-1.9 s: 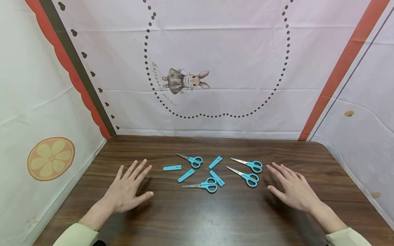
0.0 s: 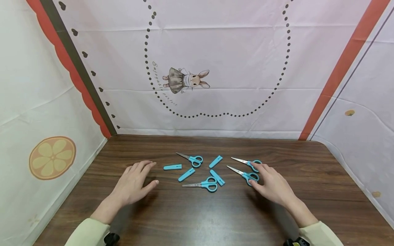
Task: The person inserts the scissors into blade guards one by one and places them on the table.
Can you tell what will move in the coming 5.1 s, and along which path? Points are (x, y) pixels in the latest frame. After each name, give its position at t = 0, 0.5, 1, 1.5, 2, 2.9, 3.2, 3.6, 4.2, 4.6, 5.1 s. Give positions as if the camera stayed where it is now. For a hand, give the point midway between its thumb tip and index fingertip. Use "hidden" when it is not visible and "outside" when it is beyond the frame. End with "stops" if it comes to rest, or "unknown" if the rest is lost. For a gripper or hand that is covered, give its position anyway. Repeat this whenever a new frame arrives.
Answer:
left hand: (154, 173) (157, 174) (163, 175) (170, 175) (174, 176) (179, 178) stops
right hand: (248, 173) (242, 172) (230, 175) (223, 177) (217, 179) (208, 181) stops

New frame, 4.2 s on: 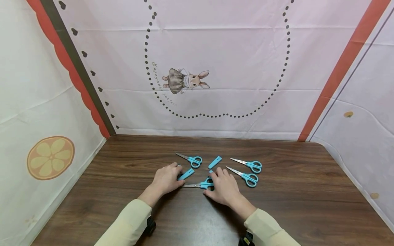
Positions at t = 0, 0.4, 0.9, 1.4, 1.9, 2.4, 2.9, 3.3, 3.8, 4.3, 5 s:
blue-handled scissors: (203, 185) (203, 185) (203, 185) (204, 185) (204, 181) (206, 180) (212, 176) (216, 173) (219, 172) (218, 173) (216, 174)
left hand: (180, 179) (180, 180) (178, 180) (177, 179) (174, 176) (174, 174) (173, 175) (172, 175) (172, 176) (173, 176) (178, 177)
right hand: (205, 184) (205, 184) (205, 182) (207, 182) (207, 177) (210, 177) (216, 174) (221, 171) (224, 170) (222, 171) (220, 172)

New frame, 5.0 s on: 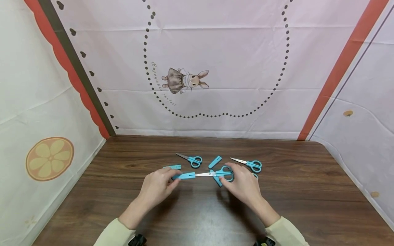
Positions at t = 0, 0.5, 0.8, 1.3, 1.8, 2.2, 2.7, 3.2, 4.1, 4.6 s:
blue blade guard: (186, 176) (188, 176) (190, 175) (192, 177) (194, 176) (195, 176) stops
left hand: (178, 177) (181, 178) (182, 178) (185, 179) (187, 178) (188, 177) (188, 177) (188, 179) (190, 177) (192, 178)

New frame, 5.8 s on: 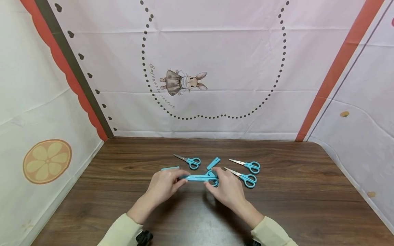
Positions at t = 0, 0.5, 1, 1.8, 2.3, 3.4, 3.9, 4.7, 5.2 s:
blue-handled scissors: (201, 178) (196, 181) (192, 184) (188, 184) stops
blue blade guard: (193, 178) (188, 182) (183, 185) (179, 185) (177, 184) stops
left hand: (186, 179) (181, 183) (177, 186) (172, 187) (170, 186) (168, 187) stops
right hand: (206, 177) (201, 181) (198, 184) (193, 184) stops

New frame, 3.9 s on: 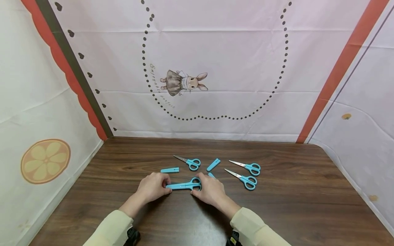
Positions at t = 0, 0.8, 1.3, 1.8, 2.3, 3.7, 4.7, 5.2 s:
left hand: (167, 189) (167, 189) (166, 189) (166, 188) (163, 182) (163, 170) stops
right hand: (190, 185) (191, 184) (192, 184) (195, 183) (196, 178) (197, 163) (192, 158) (190, 159)

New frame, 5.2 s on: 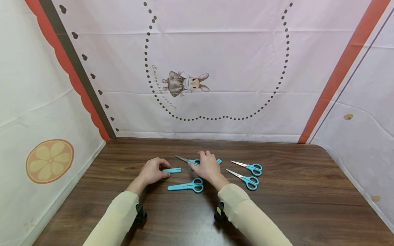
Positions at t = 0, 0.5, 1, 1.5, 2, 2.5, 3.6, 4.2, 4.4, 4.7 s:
right hand: (191, 159) (191, 161) (191, 162) (190, 163) (191, 164) (194, 164) (198, 161) (199, 161) stops

